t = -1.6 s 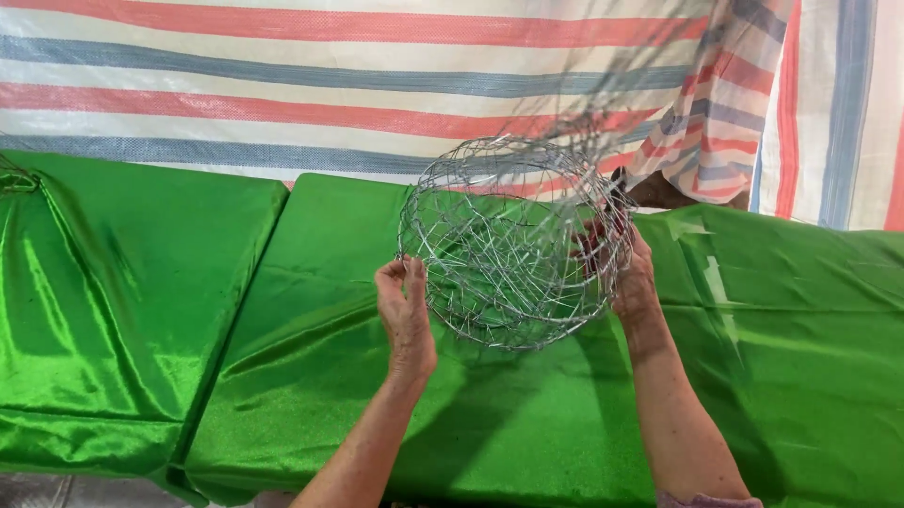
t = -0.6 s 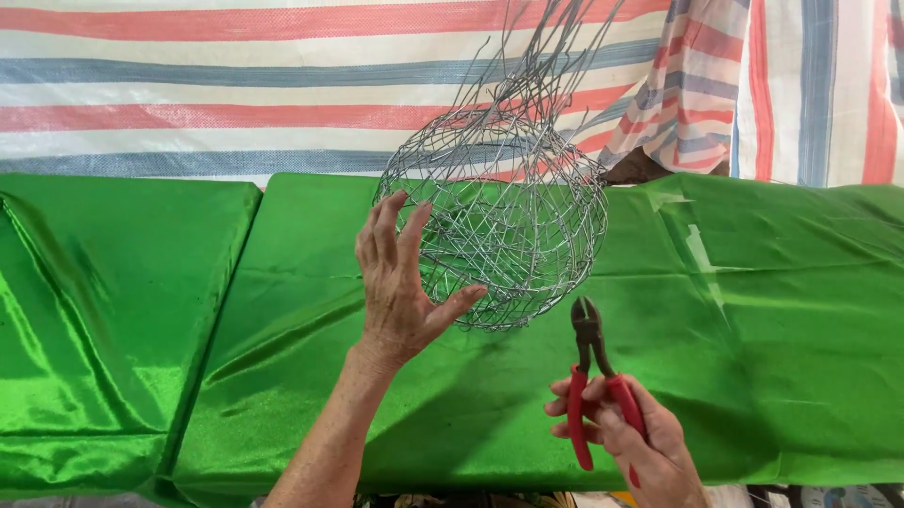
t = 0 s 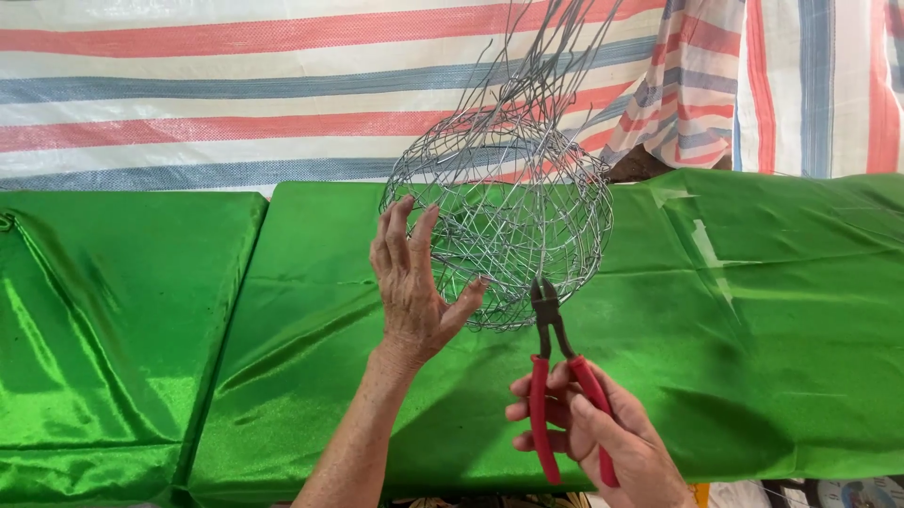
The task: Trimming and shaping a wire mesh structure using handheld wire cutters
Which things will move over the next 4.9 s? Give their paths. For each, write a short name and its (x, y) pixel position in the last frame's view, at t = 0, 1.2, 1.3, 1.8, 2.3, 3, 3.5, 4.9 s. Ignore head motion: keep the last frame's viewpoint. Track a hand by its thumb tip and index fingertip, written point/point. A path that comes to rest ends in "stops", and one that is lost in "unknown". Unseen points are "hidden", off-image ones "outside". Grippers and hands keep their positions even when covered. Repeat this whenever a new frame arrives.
silver wire mesh basket: (497, 216) (478, 220) (476, 220) (476, 222) (493, 214) stops
red-handled wire cutters: (555, 358) (519, 364) (510, 359) (508, 339) (511, 315) (550, 331) (564, 307) (582, 335)
left hand: (479, 276)/(433, 210) (466, 290)/(405, 233) (463, 293)/(413, 247) (443, 263)/(408, 222) (465, 251)/(428, 210) (468, 253)/(436, 212) (478, 267)/(439, 211) (474, 263)/(433, 213)
right hand: (575, 399)/(547, 390) (544, 402)/(513, 390) (538, 396)/(505, 385) (534, 379)/(499, 364) (539, 356)/(501, 340) (575, 373)/(538, 358) (586, 345)/(546, 328) (618, 364)/(583, 360)

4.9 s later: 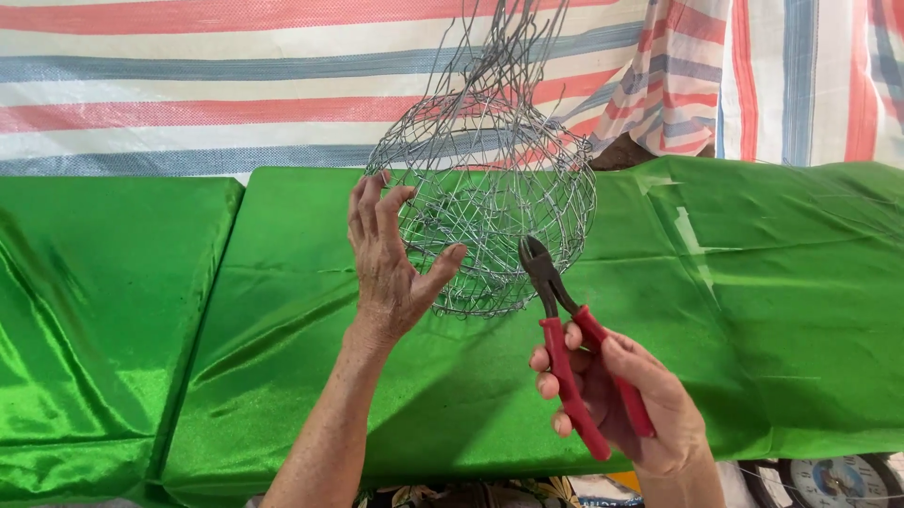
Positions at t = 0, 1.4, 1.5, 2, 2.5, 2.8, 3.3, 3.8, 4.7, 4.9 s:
red-handled wire cutters: (568, 319) (564, 331) (566, 331) (570, 323) (575, 340) (565, 327) (559, 325) (562, 326) (552, 331) (552, 333)
right hand: (603, 347)/(569, 344) (589, 366)/(558, 349) (591, 366)/(561, 353) (598, 352)/(565, 344) (590, 378)/(563, 363) (577, 362)/(550, 350) (567, 360)/(545, 355) (577, 347)/(550, 358) (562, 371)/(532, 350) (566, 368)/(534, 354)

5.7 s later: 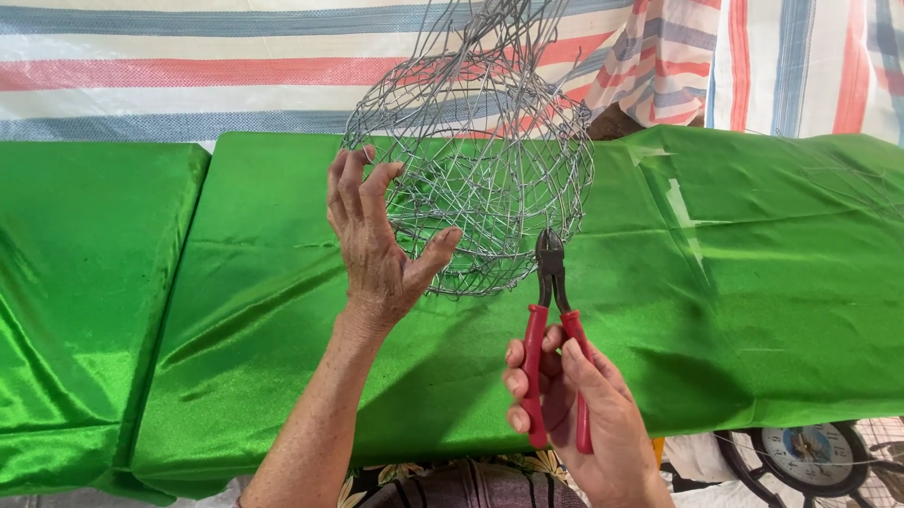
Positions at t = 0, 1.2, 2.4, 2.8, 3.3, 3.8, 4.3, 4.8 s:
silver wire mesh basket: (470, 174) (471, 174) (478, 154) (469, 156) (478, 163) (481, 161) (475, 159) (475, 157)
red-handled wire cutters: (555, 315) (640, 250) (620, 170) (600, 115) (664, 147) (563, 287) (473, 289) (470, 269)
left hand: (454, 228)/(403, 172) (442, 228)/(382, 154) (329, 98)/(350, 135) (363, 168)/(368, 175) (393, 186)/(394, 204) (401, 201)/(388, 192) (411, 205)/(382, 186) (412, 205)/(387, 184)
right hand: (565, 347)/(545, 346) (631, 265)/(626, 257) (607, 186)/(608, 163) (594, 124)/(593, 111) (654, 148)/(658, 135) (574, 329)/(553, 320) (499, 320)/(472, 312) (497, 296)/(469, 286)

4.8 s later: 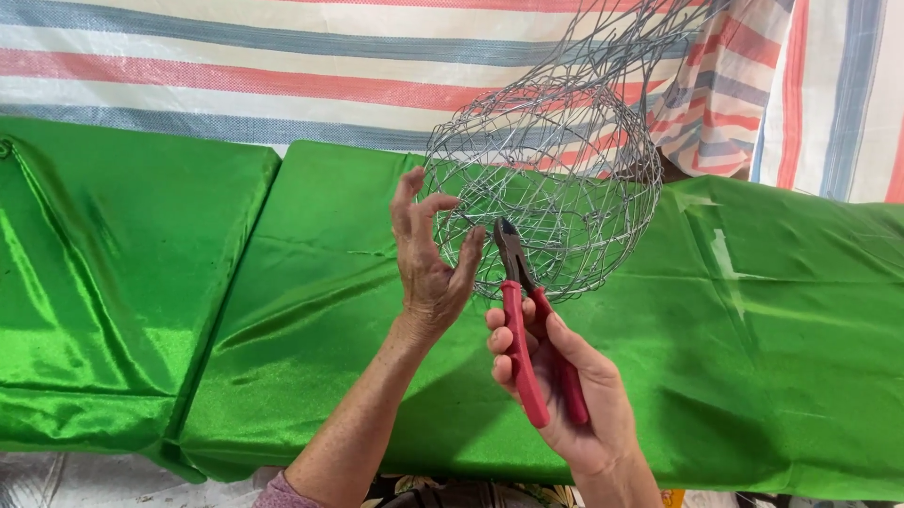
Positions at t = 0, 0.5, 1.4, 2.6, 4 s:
red-handled wire cutters: (525, 292) (518, 279) (511, 290) (561, 366) (652, 242)
left hand: (478, 226)/(456, 205) (488, 225)/(487, 214) (485, 229)/(477, 240) (429, 199)/(423, 187) (419, 185)/(445, 216)
right hand: (549, 321)/(523, 309) (537, 309)/(513, 293) (514, 318)/(504, 312) (571, 403)/(552, 396) (657, 222)/(661, 212)

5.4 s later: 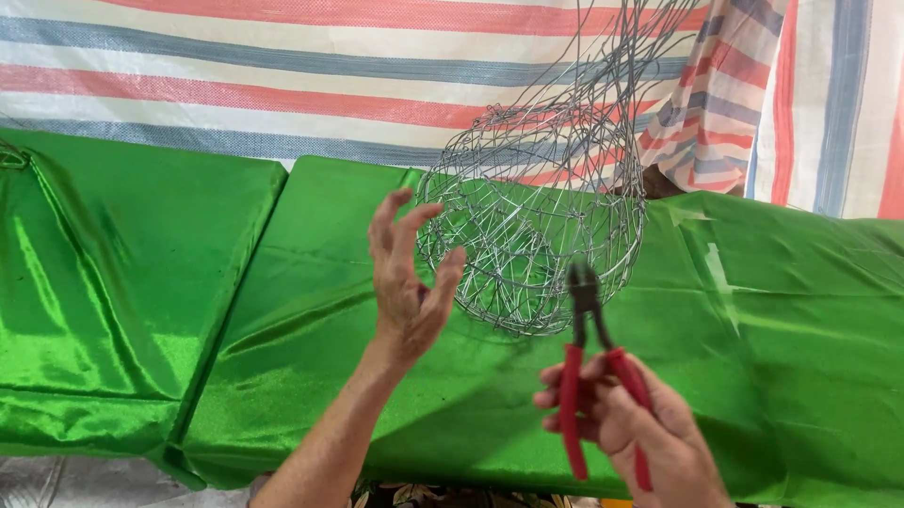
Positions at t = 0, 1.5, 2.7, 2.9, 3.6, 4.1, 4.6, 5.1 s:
red-handled wire cutters: (595, 353) (535, 344) (493, 373) (470, 380) (493, 376) (496, 335) (488, 321) (495, 312)
left hand: (460, 245)/(440, 210) (490, 240)/(482, 224) (499, 412)/(523, 380) (490, 408)/(521, 382) (497, 404)/(516, 395) (502, 353)/(512, 365) (492, 340)/(496, 363) (495, 331)/(496, 358)
right hand: (610, 396)/(576, 381) (562, 381)/(532, 362) (492, 409)/(472, 368) (492, 409)/(466, 406) (640, 141)/(622, 132) (645, 151)/(629, 136) (643, 154)/(633, 133) (646, 153)/(635, 132)

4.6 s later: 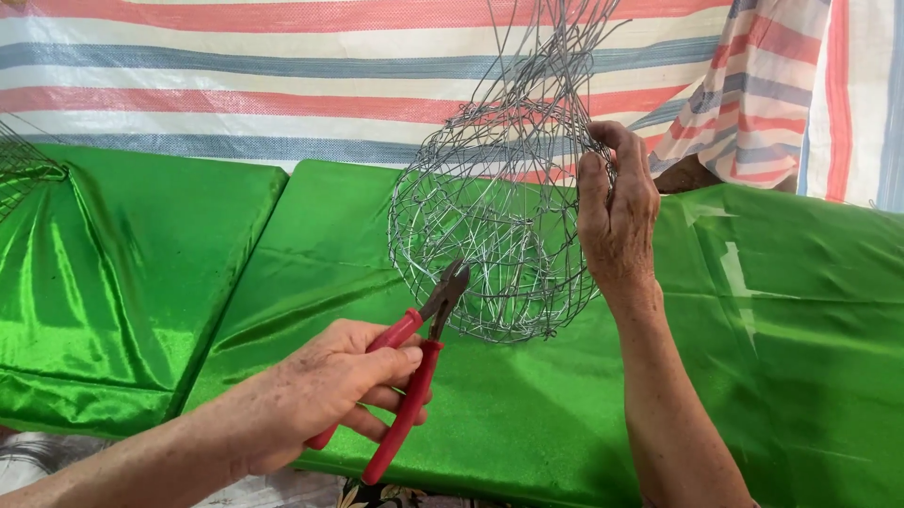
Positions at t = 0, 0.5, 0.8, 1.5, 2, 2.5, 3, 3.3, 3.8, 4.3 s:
red-handled wire cutters: (421, 333) (431, 323) (429, 317) (421, 298) (430, 307) (440, 309) (440, 312) (432, 311) (434, 301) (436, 295)
left hand: (421, 353)/(427, 376) (429, 343)/(428, 370) (426, 327)/(420, 372) (414, 315)/(392, 352) (420, 310)/(415, 348) (425, 335)/(416, 360) (412, 315)/(433, 362) (406, 310)/(420, 360) (418, 294)/(420, 349) (419, 291)/(418, 344)

